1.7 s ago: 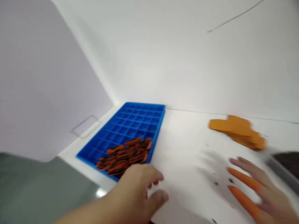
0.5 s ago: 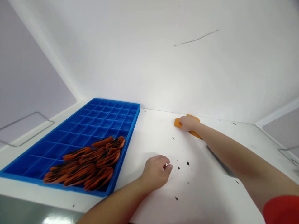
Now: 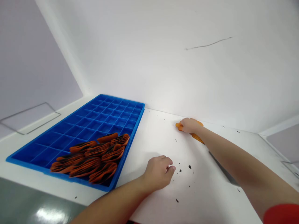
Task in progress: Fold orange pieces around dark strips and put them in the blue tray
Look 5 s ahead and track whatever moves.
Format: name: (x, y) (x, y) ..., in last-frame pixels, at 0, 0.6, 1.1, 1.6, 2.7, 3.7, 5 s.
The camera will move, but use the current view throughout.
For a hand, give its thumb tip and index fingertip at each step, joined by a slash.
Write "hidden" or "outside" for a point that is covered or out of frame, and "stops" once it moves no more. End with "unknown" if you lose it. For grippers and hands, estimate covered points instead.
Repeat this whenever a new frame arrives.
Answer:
orange piece with black lining: (180, 126) (178, 155) (184, 173) (191, 179) (185, 180) (174, 162) (177, 167)
left hand: (172, 166)/(172, 166) (171, 159)/(168, 149) (175, 167)/(173, 170) (181, 176)/(186, 160) (178, 183)/(183, 180) (168, 162)/(166, 165) (169, 168)/(167, 173)
right hand: (181, 129)/(184, 129) (182, 151)/(184, 156) (187, 172)/(184, 177) (187, 177)/(188, 179) (182, 180)/(184, 182) (214, 188)/(219, 179) (264, 183)/(254, 172)

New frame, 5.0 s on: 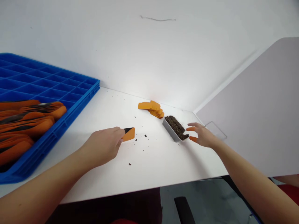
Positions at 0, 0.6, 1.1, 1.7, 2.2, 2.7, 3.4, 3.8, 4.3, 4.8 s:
orange piece with black lining: (128, 134) (127, 134) (127, 134) (132, 139) (131, 139) (132, 140) (131, 137) stops
dark brown strip: (185, 137) (184, 136) (186, 136) (144, 135) (136, 132) (135, 134) (134, 132) (134, 130) (133, 130) (129, 131)
left hand: (119, 138)/(117, 143) (117, 137)/(114, 143) (118, 136)/(114, 143) (121, 144)/(122, 145) (120, 145)/(122, 144) (120, 145)/(123, 144) (120, 140)/(124, 141) (120, 138)/(127, 136) (120, 137)/(126, 126) (119, 137)/(126, 126)
right hand: (190, 136)/(186, 131) (190, 138)/(184, 134) (191, 134)/(187, 133) (153, 137)/(149, 133) (140, 135)/(137, 130) (143, 138)/(137, 132) (142, 130)/(137, 131) (142, 128)/(138, 129) (141, 128)/(138, 129) (136, 134)/(131, 133)

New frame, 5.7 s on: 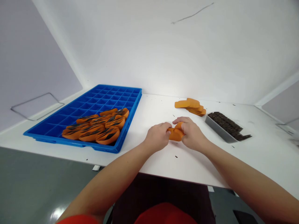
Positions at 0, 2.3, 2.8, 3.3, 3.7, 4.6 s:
orange piece with black lining: (175, 134) (109, 111) (110, 108) hidden hidden hidden
orange piece with black lining: (182, 104) (182, 104) (182, 104) (182, 104) (185, 103) (172, 118)
left hand: (168, 131)/(172, 129) (105, 113)/(104, 117) (100, 102)/(102, 104) unknown

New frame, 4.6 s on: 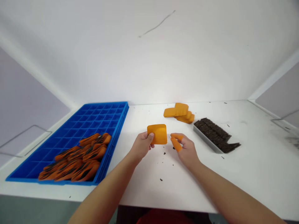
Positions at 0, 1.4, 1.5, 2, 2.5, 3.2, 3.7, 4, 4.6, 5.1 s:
orange piece with black lining: (157, 134) (166, 149) (168, 149) (174, 147) (175, 153) (172, 155) (171, 156) (168, 148) (164, 149) (163, 152)
left hand: (153, 131)/(155, 138) (154, 149)/(156, 161) (153, 144)/(155, 162) (151, 154)/(152, 141) (156, 163)/(164, 158) (158, 166)/(161, 164) (154, 164)/(156, 164) (152, 157)/(154, 158) (150, 156)/(156, 156) (150, 156)/(158, 156)
right hand: (172, 138)/(170, 136) (161, 160)/(155, 152) (163, 158)/(157, 155) (164, 155)/(167, 162) (161, 160)/(162, 165) (160, 165)/(161, 166) (162, 161)/(158, 161) (164, 160)/(159, 151) (161, 164)/(158, 157) (161, 167)/(157, 160)

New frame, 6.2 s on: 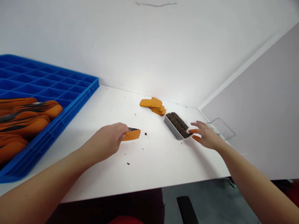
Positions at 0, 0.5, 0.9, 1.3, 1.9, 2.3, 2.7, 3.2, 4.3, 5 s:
orange piece with black lining: (131, 134) (132, 134) (132, 134) (132, 134) (132, 134) (132, 134) (134, 138) stops
dark brown strip: (188, 134) (190, 134) (190, 133) (190, 131) (190, 133) (196, 127) (182, 128) (136, 135) (129, 136) (126, 139)
left hand: (121, 133)/(123, 137) (122, 134)/(124, 137) (121, 133)/(124, 137) (122, 134)/(125, 137) (122, 134)/(126, 135) (122, 134)/(126, 136) (122, 139)/(128, 140) (124, 140)/(130, 142) (123, 140)/(132, 140) (125, 139)/(132, 130)
right hand: (194, 136)/(189, 133) (194, 134)/(193, 133) (196, 132)/(194, 131) (198, 130)/(194, 130) (197, 132)/(195, 132) (205, 127)/(204, 127) (194, 128)/(194, 125) (150, 134)/(148, 132) (148, 134)/(146, 132) (144, 135)/(142, 135)

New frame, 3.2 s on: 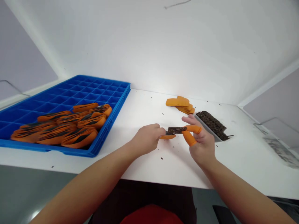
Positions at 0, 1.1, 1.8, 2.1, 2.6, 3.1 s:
dark brown strip: (176, 130) (170, 131) (165, 134) (164, 132) (162, 132) hidden
left hand: (157, 135)/(162, 137) (157, 135)/(165, 136) (159, 135)/(164, 127) (159, 134)/(163, 129) (159, 132)/(159, 136) (159, 131)/(159, 135)
right hand: (184, 131)/(183, 128) (181, 131)/(180, 129) (177, 132)/(175, 131) (176, 131)/(172, 130) (174, 132)/(167, 128) (171, 129)/(168, 131)

